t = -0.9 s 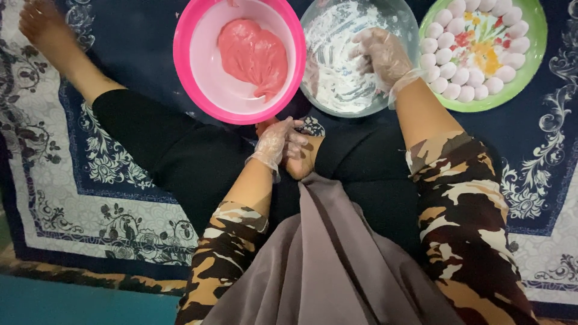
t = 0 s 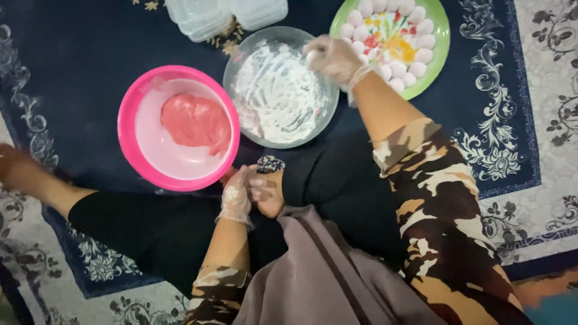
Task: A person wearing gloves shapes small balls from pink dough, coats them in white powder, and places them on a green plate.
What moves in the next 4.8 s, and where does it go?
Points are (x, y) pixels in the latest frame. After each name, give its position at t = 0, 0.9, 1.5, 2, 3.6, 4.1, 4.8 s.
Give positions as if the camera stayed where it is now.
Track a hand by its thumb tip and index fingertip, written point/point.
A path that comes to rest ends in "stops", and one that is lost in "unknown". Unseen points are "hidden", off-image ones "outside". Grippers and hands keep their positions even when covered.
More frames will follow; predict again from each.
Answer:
powder-coated dough ball: (314, 59) (362, 37) (395, 22) (380, 23) stops
pink plastic bowl of dough: (179, 127) (179, 127) (179, 127) (179, 127) (209, 120) (202, 126) (201, 133)
left hand: (242, 166)/(255, 167) (239, 167)/(254, 169) (240, 166)/(255, 168) (243, 167)/(256, 167) (186, 154)/(164, 142) (186, 159)/(166, 144) (181, 163)/(166, 146)
right hand: (313, 63)/(307, 53) (403, 23)/(394, 8) (400, 23)/(388, 14) (307, 71)/(313, 76) (242, 145)/(244, 146) (243, 138)/(251, 140) (245, 153)/(248, 157)

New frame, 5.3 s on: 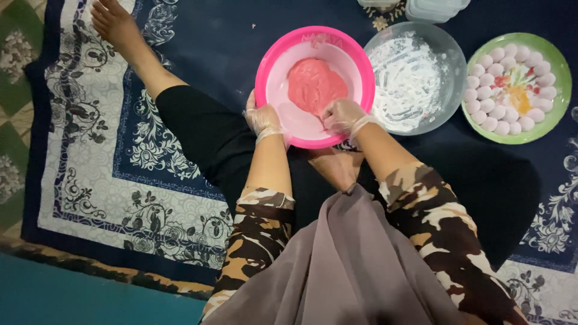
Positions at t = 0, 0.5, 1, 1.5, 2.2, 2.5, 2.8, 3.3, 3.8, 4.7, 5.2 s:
small piece of pink dough: hidden hidden (330, 107) (320, 107) (318, 108) (316, 105) (317, 107) (314, 104) (321, 105) (321, 103) (330, 98)
left hand: (272, 103)/(262, 85) (272, 100)/(260, 85) (270, 98)/(255, 82) (320, 113)/(318, 105) (312, 111)/(308, 97) (321, 110)/(317, 100) (323, 116)/(320, 105) (320, 108)/(316, 100) (326, 103)/(321, 100) (327, 112)/(323, 95) (326, 99)/(324, 92)
right hand: (327, 129)/(324, 128) (325, 121)/(322, 126) (326, 116)/(322, 103) (326, 116)/(324, 104) (327, 115)/(329, 116) (324, 109)/(325, 99) (324, 109)/(318, 104) (327, 116)/(330, 118) (328, 110)/(325, 110) (323, 103)/(324, 95) (326, 111)/(330, 92)

